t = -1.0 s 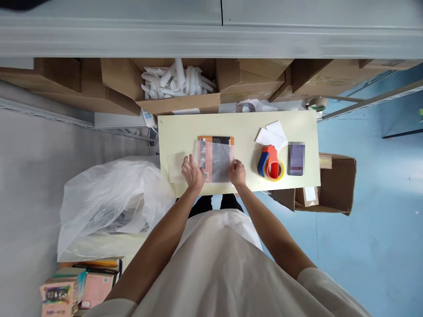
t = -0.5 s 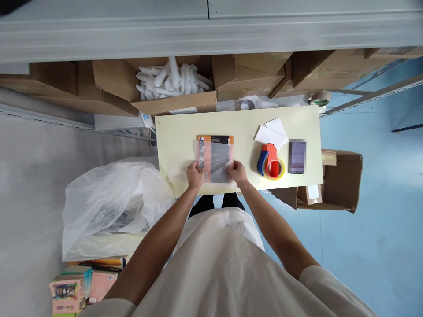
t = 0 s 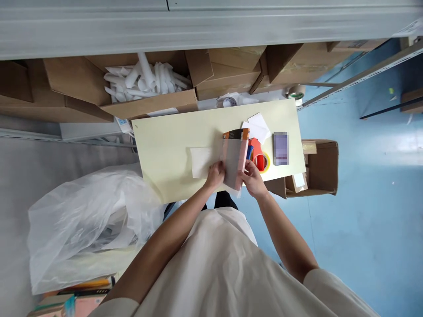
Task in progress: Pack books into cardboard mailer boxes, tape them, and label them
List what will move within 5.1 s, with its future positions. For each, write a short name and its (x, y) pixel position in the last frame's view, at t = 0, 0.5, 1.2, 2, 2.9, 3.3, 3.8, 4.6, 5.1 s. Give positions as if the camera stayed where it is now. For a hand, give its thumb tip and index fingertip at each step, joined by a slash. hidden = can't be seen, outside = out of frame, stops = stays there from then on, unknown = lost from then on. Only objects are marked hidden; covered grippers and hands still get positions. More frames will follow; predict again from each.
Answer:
orange and black book in translucent wrap: (234, 159) (209, 155) (202, 159) (191, 153) (158, 137) stops
left hand: (222, 169)/(223, 163) (191, 163)/(197, 159) (192, 177)/(185, 169) (183, 178)/(174, 165) (150, 162)/(144, 152) (156, 175)/(150, 165) (168, 268)/(164, 258) outside outside
right hand: (238, 173)/(241, 165) (198, 169)/(203, 161) (223, 172)/(225, 163) (210, 170)/(211, 155) (180, 155)/(184, 141) (196, 166)/(199, 153) (189, 199)/(186, 191) outside outside

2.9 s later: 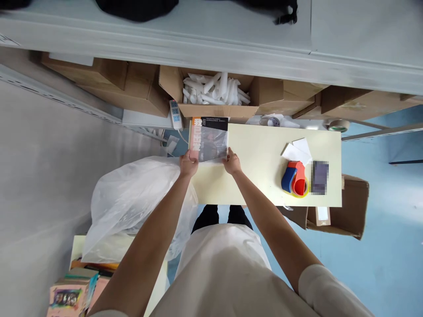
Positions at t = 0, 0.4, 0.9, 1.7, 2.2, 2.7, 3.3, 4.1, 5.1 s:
left hand: (196, 161)/(192, 151) (207, 175)/(204, 164) (201, 270)/(195, 259) outside outside outside outside outside outside
right hand: (224, 161)/(229, 148) (240, 174)/(243, 163) (230, 205)/(226, 196) outside outside outside outside outside outside

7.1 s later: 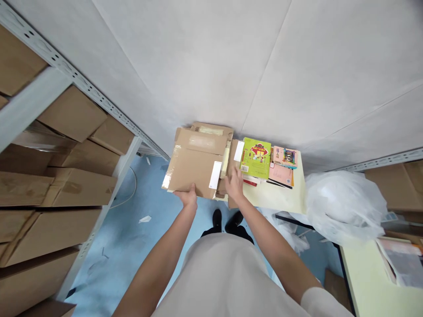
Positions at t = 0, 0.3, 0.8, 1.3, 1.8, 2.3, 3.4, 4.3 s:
cardboard mailer box with white label: (196, 163) (195, 165) (176, 163) (277, 190) outside outside outside outside
left hand: (195, 184)/(181, 185) (189, 191)/(185, 193) (161, 185)/(153, 184) (246, 177)/(242, 170) (401, 266)/(388, 253) outside outside outside
right hand: (226, 178)/(230, 166) (217, 183)/(215, 173) (226, 178)/(228, 169) (329, 208)/(327, 197) outside outside outside outside

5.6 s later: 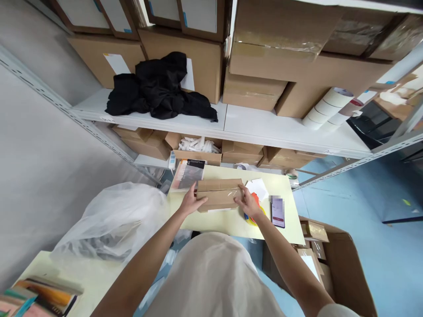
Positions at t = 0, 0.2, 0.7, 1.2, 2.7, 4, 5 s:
cardboard mailer box with white label: (219, 194) (220, 193) (221, 192) (220, 196) (215, 203) (222, 207) (220, 200)
blue and orange tape dispenser: (253, 211) (253, 211) (254, 207) (261, 197) (237, 195) (230, 198) (257, 200)
left hand: (207, 198)/(196, 181) (207, 198)/(200, 180) (218, 206)/(218, 186) (215, 210)/(219, 190) (208, 185)/(206, 187) (205, 226)/(211, 185) (213, 220)/(218, 188)
right hand: (236, 200)/(239, 185) (235, 201)/(240, 186) (248, 214)/(253, 211) (267, 203)/(265, 206) (242, 188)/(247, 197) (234, 190)/(244, 199) (260, 195)/(269, 201)

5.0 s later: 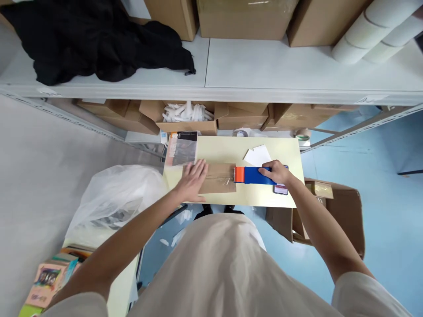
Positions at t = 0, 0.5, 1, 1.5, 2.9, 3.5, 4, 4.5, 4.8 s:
cardboard mailer box with white label: (211, 179) (210, 178) (210, 183) (209, 184) (210, 188) (207, 182) (214, 178) (215, 178) (215, 181)
blue and orange tape dispenser: (254, 175) (267, 177) (253, 183) (252, 184) (258, 182) stops
left hand: (207, 198)/(210, 165) (233, 193)/(238, 166) (233, 197)/(237, 187) (233, 198)/(237, 187) (237, 202)/(245, 171) (186, 190)/(181, 170) (193, 168)/(195, 163) (194, 203)/(192, 184) (186, 176)/(186, 171)
right hand: (259, 170)/(269, 176) (271, 172)/(281, 179) (242, 178)/(246, 175) (241, 179)/(246, 179) (228, 205)/(240, 178) (231, 188)/(236, 171) (237, 172)/(237, 167) (233, 203)/(240, 185) (244, 181)/(246, 172)

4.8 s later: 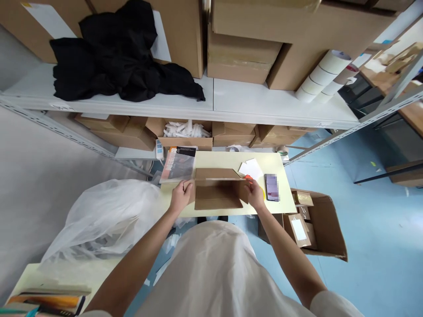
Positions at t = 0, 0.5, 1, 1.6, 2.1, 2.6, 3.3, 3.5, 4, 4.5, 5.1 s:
orange and black book in translucent wrap: (178, 165) (178, 165) (178, 165) (180, 164) (179, 165) (176, 162) (182, 150) (207, 161) (230, 170) (229, 163) (213, 181)
cardboard mailer box with white label: (219, 189) (217, 183) (216, 186) (217, 188) (216, 189) (216, 184) (212, 184) (217, 192) (217, 192) (199, 184) (209, 182)
left hand: (191, 186)/(190, 182) (202, 187)/(197, 185) (201, 198)/(193, 180) (172, 173)/(167, 172) (174, 168)/(173, 167) (167, 174)/(165, 170) (154, 158)/(152, 148) (185, 164)/(184, 156) (220, 197)/(218, 187) (223, 209)/(218, 187) (199, 200)/(202, 199)
right hand: (244, 187)/(244, 180) (235, 189)/(236, 184) (227, 202)/(239, 179) (228, 203)/(240, 179) (228, 203)/(240, 179) (224, 200)/(238, 178) (222, 195)/(230, 175) (225, 180)/(224, 169) (217, 183)/(228, 170) (226, 168)/(227, 162) (219, 188)/(210, 181)

